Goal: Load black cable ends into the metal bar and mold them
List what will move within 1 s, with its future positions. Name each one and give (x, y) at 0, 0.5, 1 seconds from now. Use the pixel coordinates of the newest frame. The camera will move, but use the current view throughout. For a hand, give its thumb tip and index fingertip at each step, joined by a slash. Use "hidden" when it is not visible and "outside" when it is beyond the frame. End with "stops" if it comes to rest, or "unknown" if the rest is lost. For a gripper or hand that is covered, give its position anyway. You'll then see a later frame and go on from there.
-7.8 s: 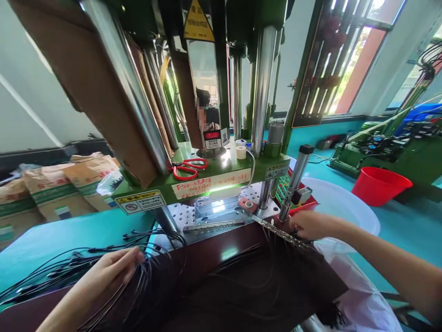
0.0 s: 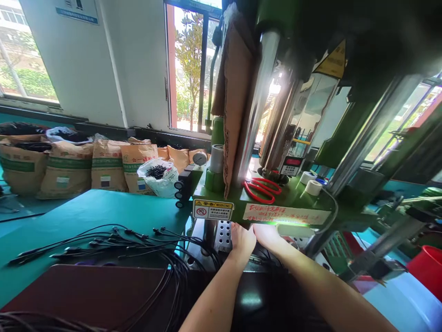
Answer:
bunch of black cables: (271, 267) (265, 260) (272, 259)

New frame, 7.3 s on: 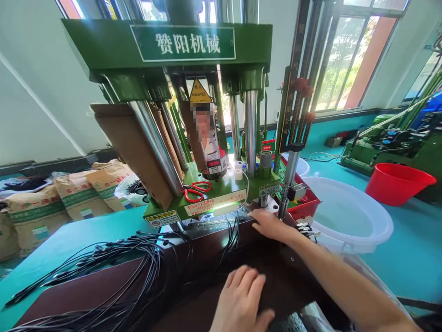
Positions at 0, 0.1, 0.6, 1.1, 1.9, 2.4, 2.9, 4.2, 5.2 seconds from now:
bunch of black cables: hidden hidden hidden hidden (272, 236) (272, 227) (261, 222) (283, 280) (259, 287)
left hand: (277, 307)/(269, 269) (283, 291)/(269, 252) (261, 262)/(262, 254) (263, 250)/(265, 246) (264, 242)/(265, 246) (266, 237)/(261, 245) (258, 229)/(254, 240) (295, 282)/(298, 313) (274, 293)/(273, 298)
right hand: (254, 227)/(249, 224) (243, 222)/(242, 218) (271, 225)/(266, 221) (298, 241)/(291, 239) (279, 256)/(272, 242) (298, 229)/(296, 220) (304, 223)/(302, 214) (280, 240)/(263, 231) (279, 253)/(276, 256)

